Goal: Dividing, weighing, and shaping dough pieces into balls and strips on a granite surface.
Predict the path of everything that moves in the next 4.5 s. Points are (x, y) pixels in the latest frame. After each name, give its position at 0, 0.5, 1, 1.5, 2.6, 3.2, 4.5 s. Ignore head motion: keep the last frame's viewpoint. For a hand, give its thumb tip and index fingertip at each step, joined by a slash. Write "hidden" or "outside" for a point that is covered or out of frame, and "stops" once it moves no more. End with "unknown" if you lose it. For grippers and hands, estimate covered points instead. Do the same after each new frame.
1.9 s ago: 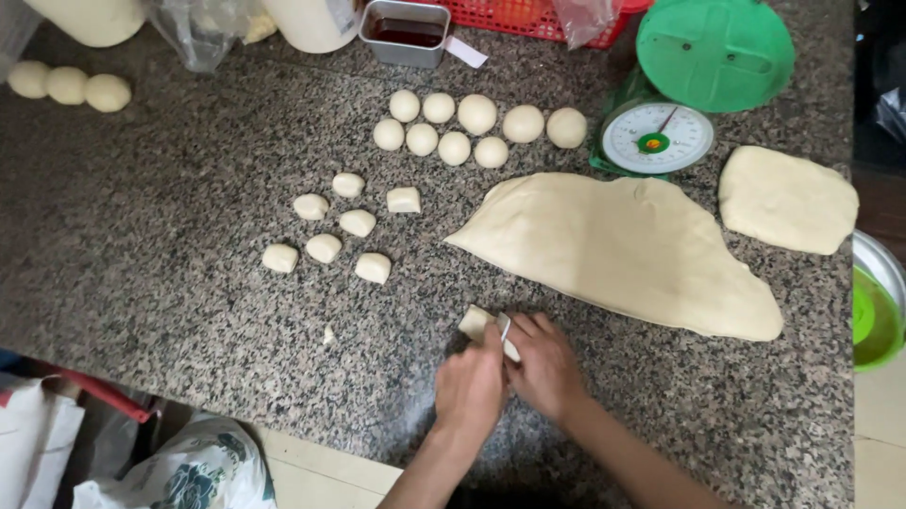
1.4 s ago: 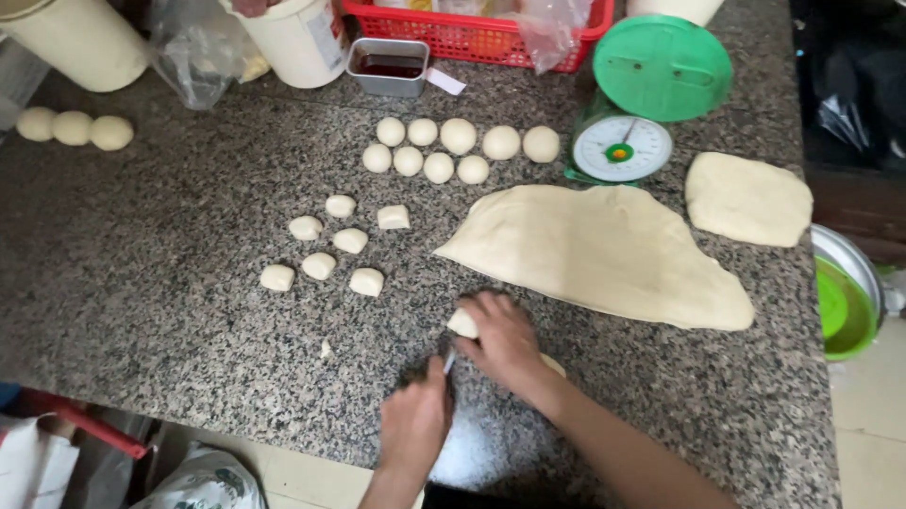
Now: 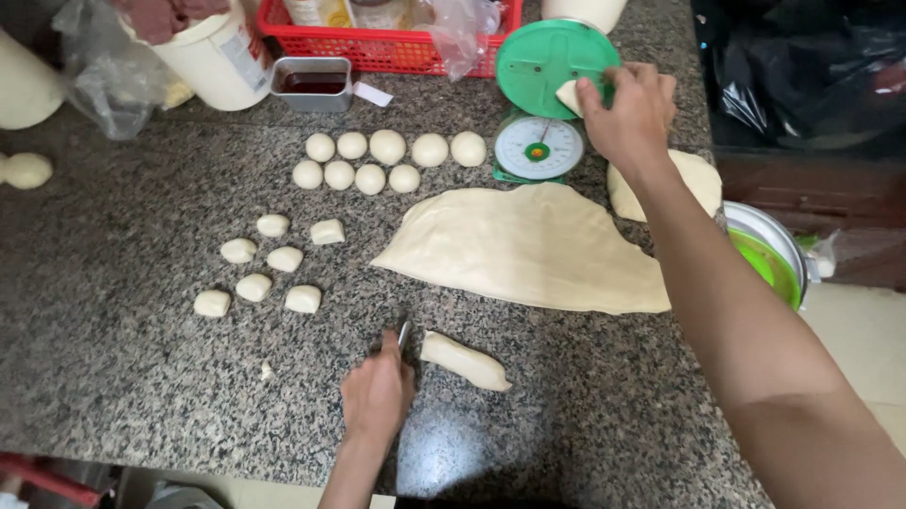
white dough scraper: (403, 336) (266, 382) (236, 398) (247, 394) (399, 337) (436, 346) (414, 328)
dough strip: (466, 361) (466, 361) (466, 361) (466, 361) (425, 351) (449, 356) (455, 366)
cut dough piece: (572, 96) (427, 228) (291, 363) (244, 321) (258, 328) stops
cut dough piece: hidden hidden hidden hidden hidden (413, 341) (596, 103)
left hand: (389, 368)/(388, 349) (281, 401)/(261, 391) (249, 414)/(228, 408) (256, 411)/(246, 406) (406, 372)/(394, 352) (433, 385)/(426, 357) (401, 352)/(397, 337)
right hand: (585, 86)/(611, 75) (414, 234)/(410, 217) (273, 373)/(272, 355) (205, 340)/(206, 315) (420, 367)/(432, 333) (443, 363)/(442, 352) (594, 118)/(614, 73)

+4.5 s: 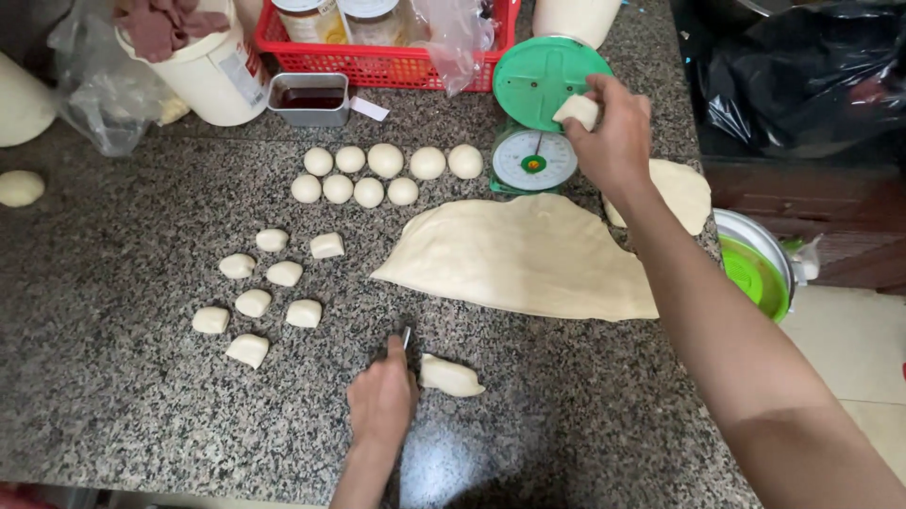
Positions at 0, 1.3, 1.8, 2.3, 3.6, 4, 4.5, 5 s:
white dough scraper: (406, 339) (368, 388) (415, 365) (454, 363) (418, 345) (413, 343) (411, 341) (396, 372)
dough strip: (450, 376) (450, 376) (448, 370) (470, 373) (464, 378) stops
cut dough piece: (576, 112) (315, 273) (290, 353) stops
cut dough piece: hidden hidden hidden (432, 360) (569, 107) (562, 109) (563, 111) (319, 201)
left hand: (394, 364)/(390, 350) (369, 423)/(353, 395) (419, 401)/(406, 380) (442, 399)/(435, 370) (401, 375)/(398, 350) (398, 376)/(397, 354) (399, 377)/(398, 354) (394, 405)/(380, 381)
right hand: (575, 126)/(592, 83) (314, 286)/(308, 251) (447, 393)/(450, 352) (463, 380)/(458, 365) (564, 125)/(580, 76) (566, 125)/(593, 78) (556, 114)/(579, 97) (291, 237)/(288, 197)

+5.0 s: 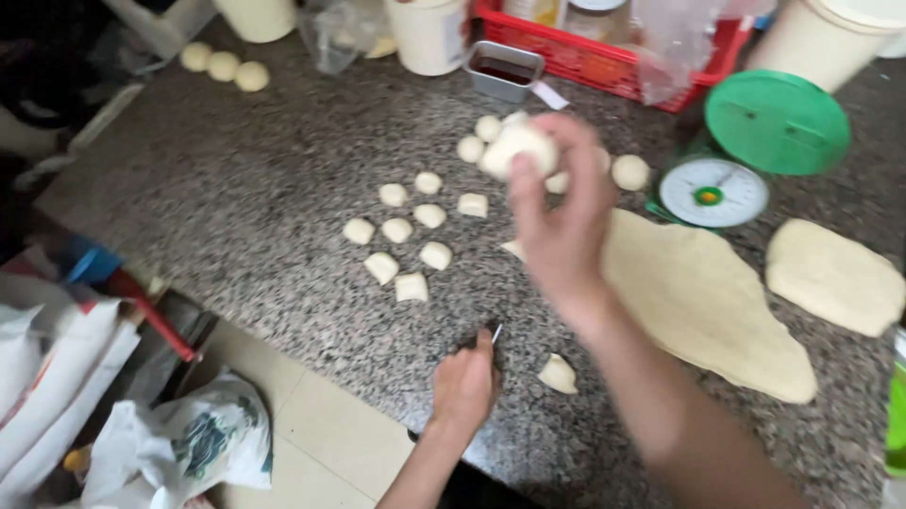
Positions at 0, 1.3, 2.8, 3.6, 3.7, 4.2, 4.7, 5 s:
white dough scraper: (495, 336) (783, 380) (611, 323) (576, 318) (569, 316) (638, 330) (816, 381) (794, 378)
dough strip: (558, 375) (797, 433) (805, 144) (775, 141) (773, 140) (830, 178) (822, 416) (791, 412)
cut dough piece: (518, 150) (334, 285) (334, 285) (334, 285) (334, 285) (334, 285) hidden hidden
left hand: (484, 365)/(477, 338) (763, 392)/(762, 366) (609, 334)/(607, 301) (577, 329)/(575, 301) (572, 327)/(569, 299) (629, 345)/(628, 323) (782, 392)/(805, 368) (761, 387)/(782, 362)
right hand: (508, 168)/(527, 131) (796, 429)/(804, 416) (793, 153)/(836, 125) (799, 122)/(826, 122) (796, 118)/(825, 122) (821, 190)/(850, 178) (817, 414)/(827, 408) (783, 407)/(785, 396)

